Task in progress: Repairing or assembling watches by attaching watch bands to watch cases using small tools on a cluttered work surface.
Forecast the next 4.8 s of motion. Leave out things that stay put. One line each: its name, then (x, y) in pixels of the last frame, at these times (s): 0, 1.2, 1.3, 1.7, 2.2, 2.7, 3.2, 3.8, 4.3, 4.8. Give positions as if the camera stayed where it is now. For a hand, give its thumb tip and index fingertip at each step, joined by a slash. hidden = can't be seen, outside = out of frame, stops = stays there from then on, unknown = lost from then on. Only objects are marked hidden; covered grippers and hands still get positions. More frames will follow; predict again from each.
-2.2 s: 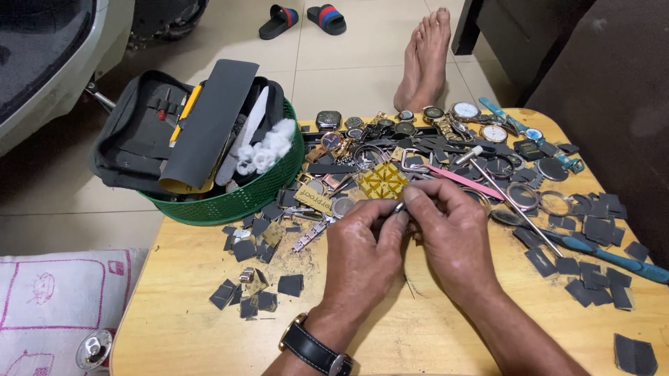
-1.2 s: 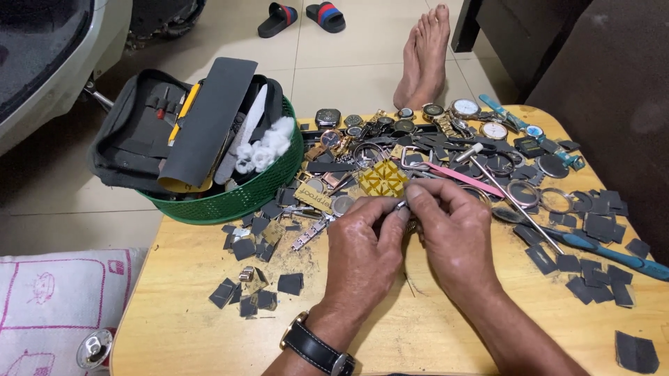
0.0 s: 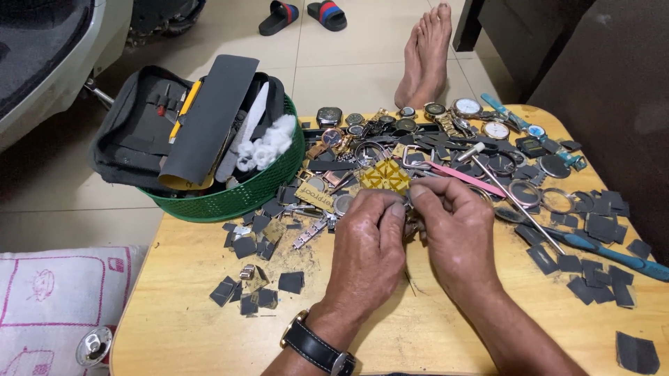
left hand: (401, 212)/(410, 211) (401, 212)/(412, 216) (402, 210)/(412, 214) (396, 210)/(408, 213) (398, 210)/(409, 211) (398, 208)/(407, 213) (400, 208)/(409, 213) (396, 207)/(407, 215) (385, 202)/(404, 209) (400, 207)/(408, 212)
right hand: (414, 198)/(411, 188) (416, 195)/(413, 185) (409, 202)/(405, 194) (413, 197)/(409, 188) (413, 199)/(410, 189) (417, 193)/(422, 179) (416, 194)/(425, 176) (412, 196)/(415, 181) (407, 188)/(414, 174) (409, 190)/(415, 172)

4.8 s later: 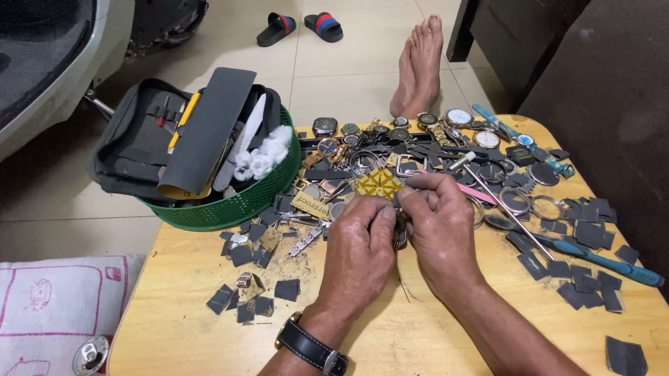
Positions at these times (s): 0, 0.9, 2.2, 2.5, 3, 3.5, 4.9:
right hand: (401, 198)/(406, 180) (400, 201)/(402, 184) (399, 203)/(403, 185) (401, 200)/(404, 185) (402, 199)/(403, 181) (404, 199)/(413, 181) (398, 207)/(395, 198)

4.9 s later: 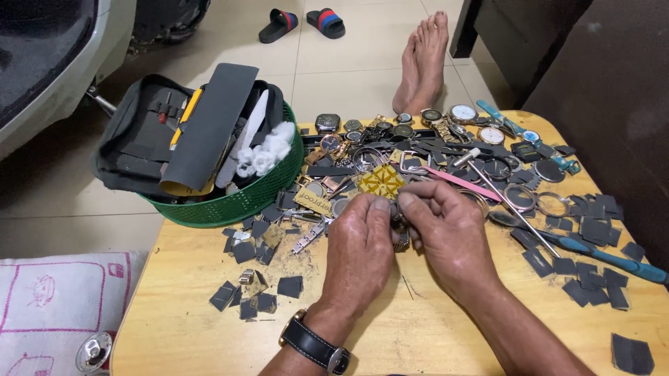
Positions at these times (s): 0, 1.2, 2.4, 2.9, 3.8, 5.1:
left hand: (386, 207)/(396, 215) (375, 201)/(394, 208) (386, 209)/(395, 212) (384, 208)/(394, 210) (394, 222)/(401, 208) (393, 213)/(402, 207)
right hand: (402, 206)/(399, 197) (401, 194)/(395, 200) (407, 199)/(400, 183) stops

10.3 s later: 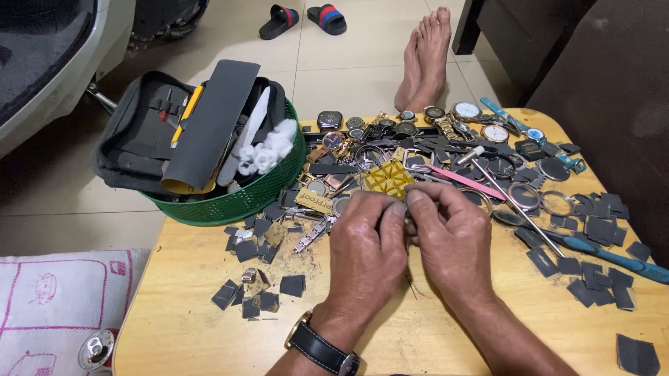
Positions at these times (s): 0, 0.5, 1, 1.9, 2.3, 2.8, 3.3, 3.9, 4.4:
left hand: (398, 210)/(404, 216) (397, 210)/(402, 217) (400, 213)/(405, 222) (389, 207)/(405, 208) (384, 207)/(403, 211) (382, 206)/(400, 212) (382, 208)/(402, 214) (376, 205)/(400, 213) (389, 210)/(398, 224)
right hand: (411, 201)/(410, 190) (410, 204)/(407, 193) (416, 194)/(409, 184) (409, 191)/(402, 183) (411, 196)/(401, 191) (409, 197)/(399, 194) (410, 198)/(399, 192) (423, 189)/(414, 184) (404, 200)/(399, 187)

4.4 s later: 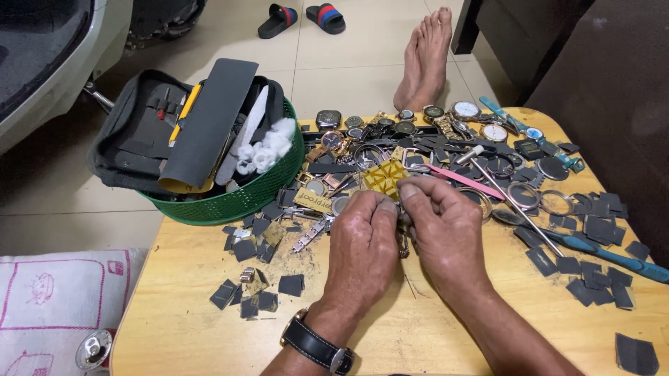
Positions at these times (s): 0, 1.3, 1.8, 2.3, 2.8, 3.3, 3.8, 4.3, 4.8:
left hand: (388, 207)/(398, 221) (374, 202)/(397, 212) (379, 204)/(403, 209) (385, 204)/(407, 206) (381, 201)/(403, 203) (383, 199)/(407, 204) (387, 196)/(404, 209) (380, 204)/(400, 212) (383, 204)/(405, 205)

